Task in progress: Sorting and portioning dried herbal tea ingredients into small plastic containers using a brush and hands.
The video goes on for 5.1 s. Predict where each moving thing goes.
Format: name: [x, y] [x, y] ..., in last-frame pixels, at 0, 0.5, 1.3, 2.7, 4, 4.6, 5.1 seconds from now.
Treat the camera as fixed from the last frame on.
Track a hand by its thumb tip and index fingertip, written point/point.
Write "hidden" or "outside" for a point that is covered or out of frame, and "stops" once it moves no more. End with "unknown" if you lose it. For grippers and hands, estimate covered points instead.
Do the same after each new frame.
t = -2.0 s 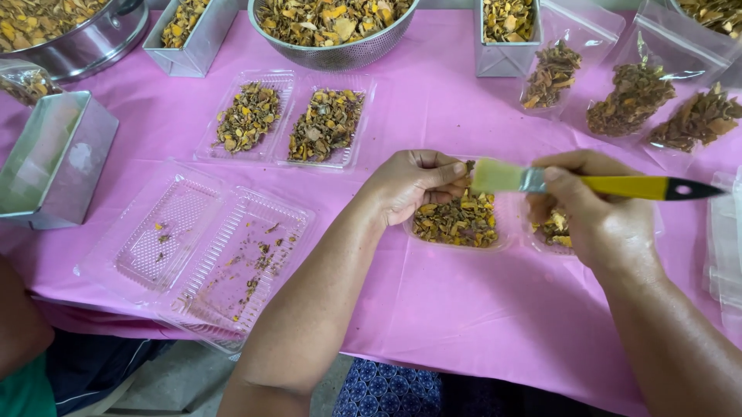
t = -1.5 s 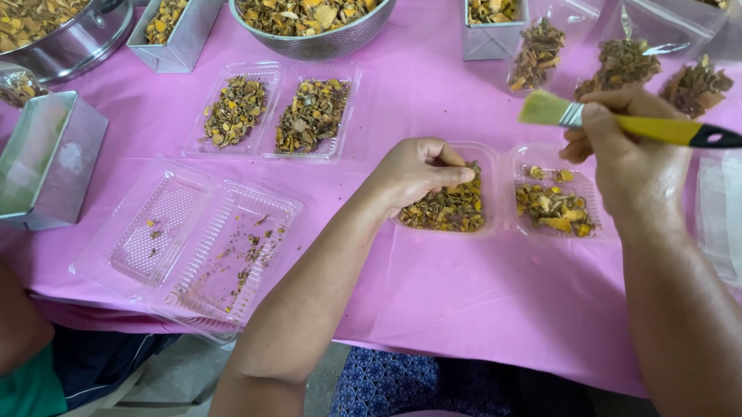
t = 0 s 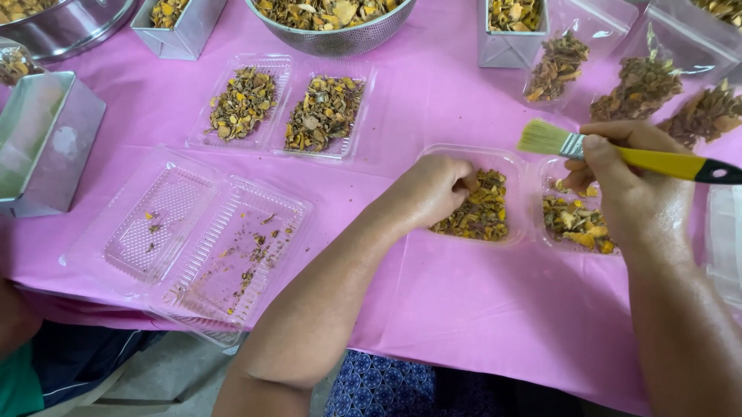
yellow-handled brush with black tip: [632, 156] [628, 162] [593, 175] [698, 134] [616, 171] [595, 175] [584, 190]
left hand: [463, 191]/[476, 191] [467, 195]/[477, 188] [482, 171]/[483, 147] [569, 207]/[563, 206] [457, 183]/[486, 168] [469, 180]/[486, 131] [466, 172]/[469, 120]
right hand: [592, 137]/[583, 133] [586, 143]/[579, 137] [552, 160]/[549, 151] [653, 116]/[643, 117] [568, 157]/[554, 154] [548, 171]/[539, 172] [543, 177]/[535, 168]

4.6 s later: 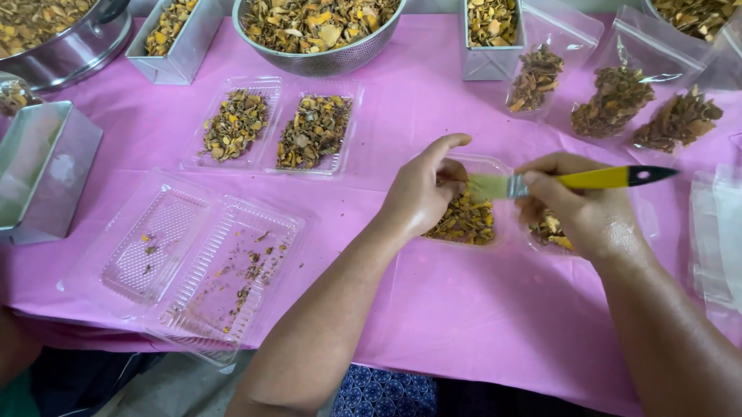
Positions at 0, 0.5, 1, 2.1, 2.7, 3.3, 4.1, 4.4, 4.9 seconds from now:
yellow-handled brush with black tip: [574, 181] [564, 195] [570, 194] [571, 177] [602, 161] [558, 180] [573, 182] [569, 177] [615, 153]
small dried herb piece: [466, 188] [464, 182] [466, 179] [479, 171] [476, 172] [505, 175] [490, 176] [471, 155] [499, 184]
left hand: [455, 189]/[469, 142] [452, 183]/[452, 132] [459, 179]/[444, 126] [475, 172]/[453, 115] [473, 174]/[456, 106] [494, 182]/[497, 123] [482, 177]/[493, 122] [465, 166]/[452, 109] [492, 186]/[502, 155]
right hand: [529, 178]/[521, 180] [525, 184]/[517, 176] [527, 178]/[519, 168] [536, 177]/[527, 186] [571, 152]/[558, 146] [508, 185]/[510, 161] [510, 188]/[526, 158] [515, 184]/[527, 158] [599, 150]/[588, 134]

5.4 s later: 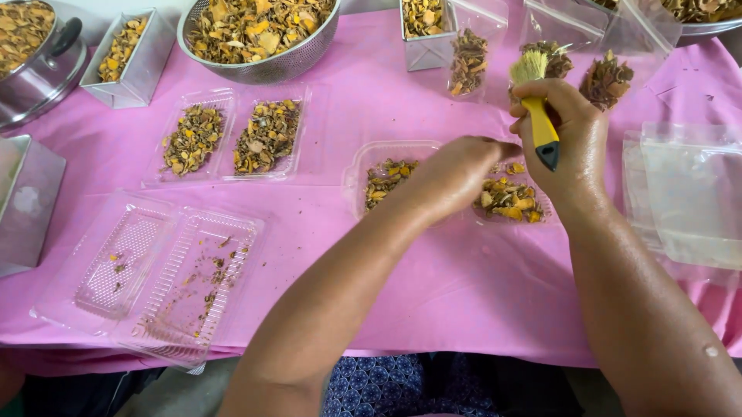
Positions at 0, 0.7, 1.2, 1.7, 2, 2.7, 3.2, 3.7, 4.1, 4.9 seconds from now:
yellow-handled brush with black tip: [538, 114] [522, 127] [519, 133] [510, 155] [481, 179] [500, 161] [515, 152] [506, 157] [505, 150] [525, 147]
small dried herb piece: hidden hidden hidden [394, 160] [401, 176] [412, 178] [407, 173] [409, 175] [412, 172] [412, 166]
left hand: [483, 169]/[534, 154] [419, 183]/[427, 176] [404, 185]/[423, 181] [394, 163]/[398, 159] [411, 178]/[413, 168] [409, 180]/[420, 170] [408, 173]/[415, 164] [403, 176]/[414, 168] [397, 179]/[408, 151] [403, 169]/[406, 138]
right hand: [534, 119]/[514, 98] [516, 129]/[493, 110] [512, 138]/[489, 116] [474, 144]/[470, 138] [440, 179]/[435, 169] [464, 163]/[458, 169] [472, 148]/[464, 142] [472, 155]/[465, 161] [477, 152]/[467, 156] [482, 141]/[474, 132]

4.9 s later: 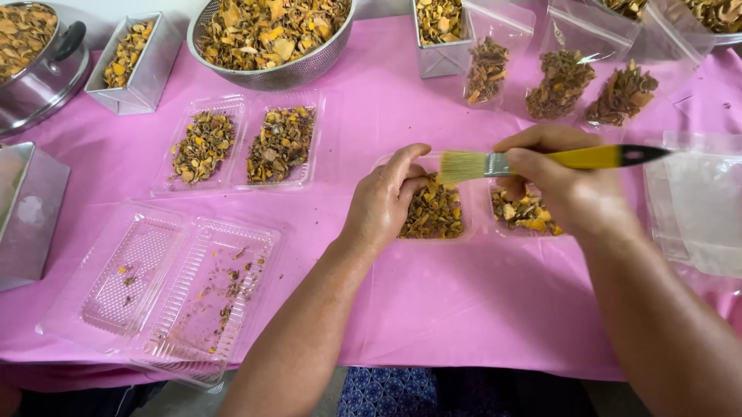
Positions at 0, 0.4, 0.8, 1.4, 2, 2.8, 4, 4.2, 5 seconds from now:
yellow-handled brush with black tip: [554, 161] [549, 156] [525, 167] [518, 175] [550, 148] [608, 120] [581, 141] [583, 143] [534, 172]
left hand: [422, 181]/[427, 150] [423, 182]/[428, 170] [421, 182]/[430, 173] [424, 181]/[432, 173] [431, 182]/[432, 171] [440, 213]/[428, 208] [436, 197]/[445, 194] [444, 191]/[445, 183] [424, 183]/[429, 184]
right hand: [509, 155]/[500, 146] [505, 149]/[497, 146] [488, 167]/[481, 163] [484, 173]/[480, 168] [514, 145]/[503, 150] [571, 103]/[561, 109] [539, 128]/[527, 125] [542, 127]/[529, 123] [494, 164]/[486, 158]

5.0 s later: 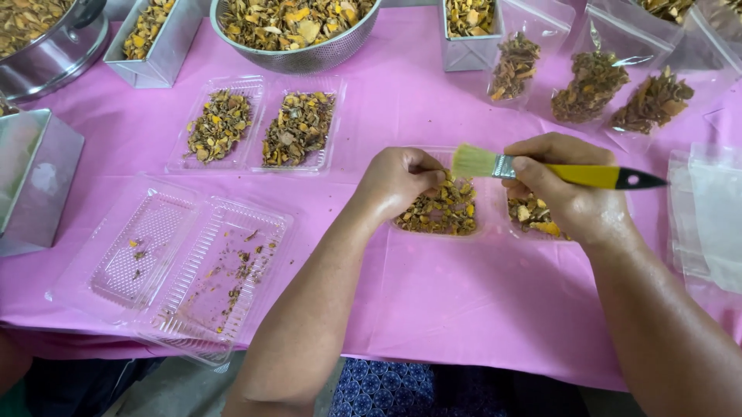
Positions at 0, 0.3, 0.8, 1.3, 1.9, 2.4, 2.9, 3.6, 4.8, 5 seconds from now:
yellow-handled brush with black tip: [559, 173] [540, 191] [546, 185] [532, 184] [558, 180] [529, 195] [544, 200] [643, 130] [616, 137] [607, 144]
small dried herb piece: [446, 175] [443, 174] [447, 181] [437, 178] [445, 175] [437, 170] [444, 166] [465, 159] hidden hidden
left hand: [442, 177]/[446, 178] [442, 176]/[445, 173] [443, 177]/[444, 168] [443, 182]/[449, 170] [441, 175]/[448, 135] [440, 173]/[445, 134] [441, 170]/[443, 131] [464, 163]/[465, 139] [440, 185]/[441, 198] [450, 169]/[446, 182]
right hand: [517, 162]/[509, 155] [492, 185]/[488, 183] [502, 175]/[498, 162] [488, 182]/[482, 172] [509, 170]/[504, 158] [489, 201]/[483, 185] [493, 195]/[490, 180] [608, 107]/[595, 104] [583, 120]/[569, 114] [567, 127]/[555, 118]

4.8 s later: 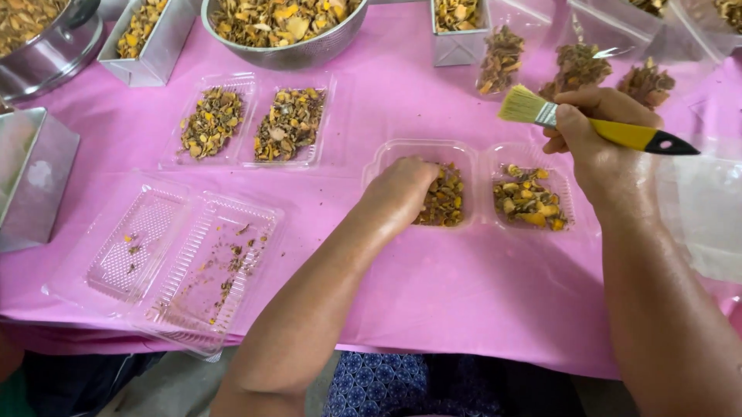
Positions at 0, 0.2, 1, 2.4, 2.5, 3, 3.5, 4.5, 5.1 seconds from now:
yellow-handled brush with black tip: [598, 127] [590, 135] [555, 162] [547, 162] [544, 166] [511, 194] [510, 181] [558, 146] [612, 125]
small dried herb piece: hidden hidden hidden [425, 180] [423, 177] [424, 169] [430, 165] [439, 140] hidden
left hand: [430, 178]/[432, 191] [439, 162]/[435, 175] [409, 207]/[419, 210] [417, 190]/[435, 160] [420, 191]/[431, 159] [423, 167]/[410, 135] [423, 168]/[419, 135] [436, 147]/[449, 122] [435, 218]/[447, 218]
right hand: [566, 111]/[553, 105] [551, 118]/[540, 110] [512, 146]/[504, 137] [503, 154]/[496, 146] [503, 156]/[496, 148] [465, 183]/[463, 166] [480, 168]/[473, 168] [516, 135]/[508, 136] [579, 106]/[565, 104]

